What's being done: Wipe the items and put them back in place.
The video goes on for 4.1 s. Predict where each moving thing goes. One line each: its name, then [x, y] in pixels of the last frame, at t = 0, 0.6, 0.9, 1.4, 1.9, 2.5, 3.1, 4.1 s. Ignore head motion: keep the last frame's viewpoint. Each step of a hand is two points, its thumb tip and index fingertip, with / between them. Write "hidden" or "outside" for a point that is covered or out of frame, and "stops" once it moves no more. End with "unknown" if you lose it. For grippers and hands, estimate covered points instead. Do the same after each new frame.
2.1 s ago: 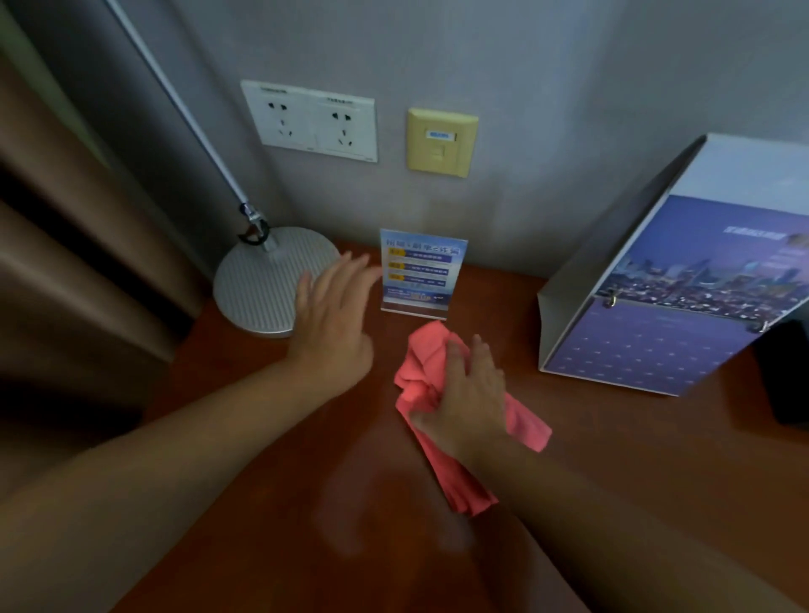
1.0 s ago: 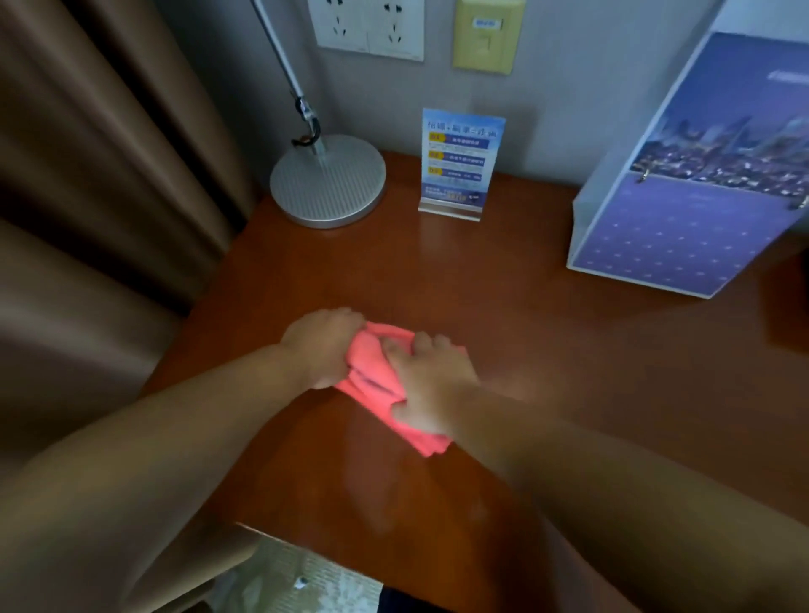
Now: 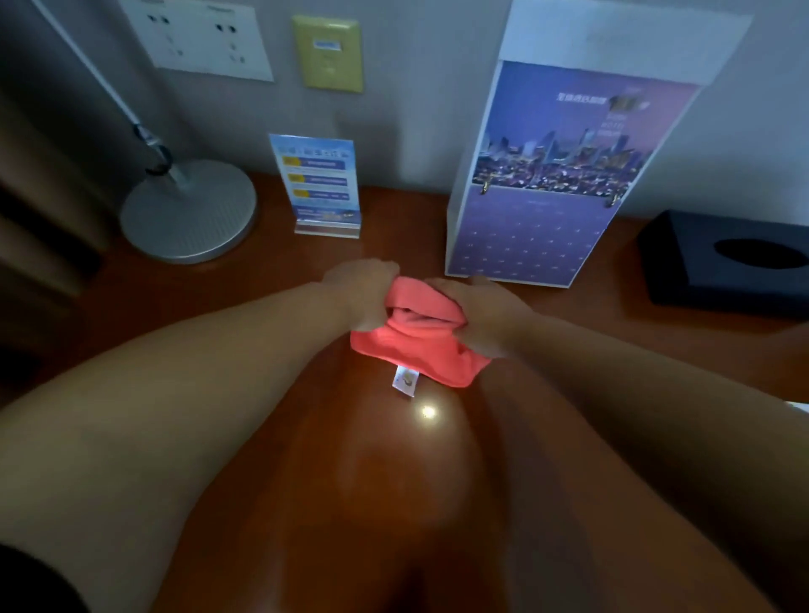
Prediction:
pink cleaning cloth: [420, 331] [423, 334] [430, 470] outside [598, 455] [567, 333] [632, 533] [760, 410]
left hand: [377, 313]/[379, 300] [396, 329]/[394, 296] [384, 482]/[391, 427] outside [563, 439]/[560, 398] [535, 334]/[536, 299] [580, 536]/[579, 499] [709, 389]/[721, 370]
right hand: [451, 328]/[428, 278] [432, 356]/[433, 292] [461, 491]/[437, 422] outside [655, 480]/[636, 404] [590, 353]/[575, 302] [669, 553]/[631, 480] [806, 418]/[772, 360]

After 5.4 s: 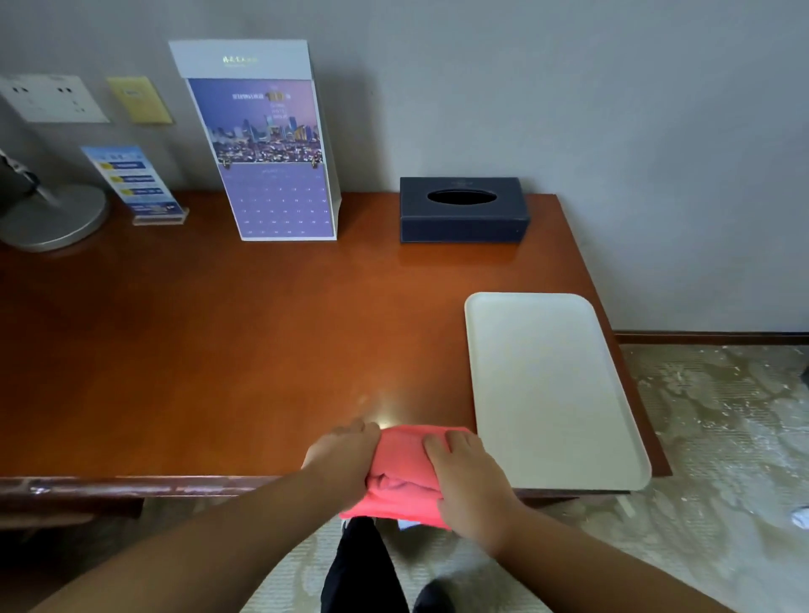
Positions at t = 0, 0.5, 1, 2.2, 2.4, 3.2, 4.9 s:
pink cleaning cloth: [404, 475] [456, 540] [412, 534] [301, 535] [340, 530] [447, 300] [615, 518]
white rectangular tray: [549, 387] [549, 387] [543, 377] [236, 401] stops
left hand: [367, 470]/[370, 439] [396, 504]/[404, 478] [353, 508]/[365, 479] [244, 516]/[256, 493] [295, 508]/[302, 482] [408, 287]/[421, 248] [591, 506]/[582, 499]
right hand: [447, 485]/[429, 439] [490, 483]/[496, 500] [522, 454]/[517, 453] [325, 399]/[324, 421] [345, 430]/[338, 421] [482, 295]/[474, 256] [628, 507]/[596, 469]

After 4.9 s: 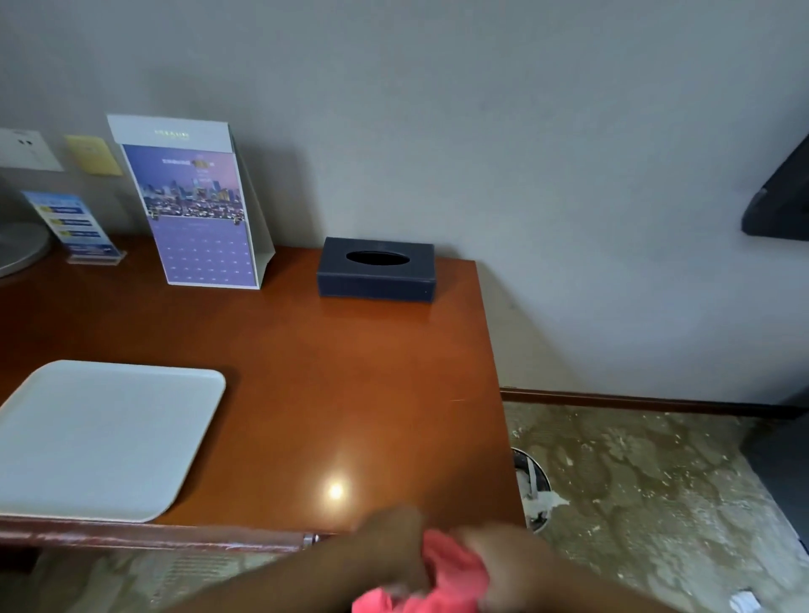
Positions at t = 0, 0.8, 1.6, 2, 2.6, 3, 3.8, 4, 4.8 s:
pink cleaning cloth: [445, 579] [455, 327] [473, 458] outside [392, 402] [161, 563] outside outside [60, 430]
white rectangular tray: [101, 437] [101, 437] [101, 437] [101, 437] [101, 437] [105, 435] [33, 428] stops
left hand: [420, 565]/[420, 559] [444, 323]/[440, 303] [464, 460]/[456, 425] outside/[436, 596] [140, 437]/[140, 412] [98, 485]/[110, 425] outside/[30, 399] outside/[31, 405] [36, 438]/[54, 414]
right hand: [457, 568]/[440, 527] [470, 328]/[462, 301] [486, 460]/[471, 427] outside/[479, 597] [365, 429]/[391, 416] [208, 564]/[196, 552] outside outside/[12, 408] [23, 468]/[133, 414]

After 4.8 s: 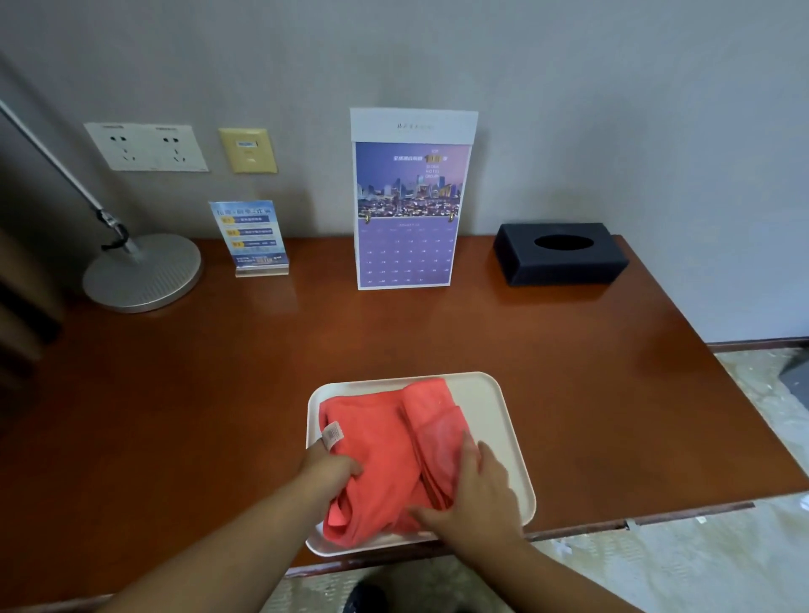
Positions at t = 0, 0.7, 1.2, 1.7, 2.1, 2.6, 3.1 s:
pink cleaning cloth: [392, 458] [439, 454] [398, 458] [410, 456] [423, 455] [420, 462] [420, 463]
left hand: [363, 469]/[349, 441] [352, 456]/[341, 448] [373, 435]/[369, 456] [390, 479]/[349, 426] [427, 530]/[408, 464] [386, 458]/[355, 444] [381, 439]/[372, 452]
right hand: [412, 503]/[466, 431] [546, 448]/[536, 431] [409, 462]/[406, 436] [457, 454]/[459, 449] [448, 403]/[432, 383] [445, 448]/[485, 421] [447, 464]/[467, 421]

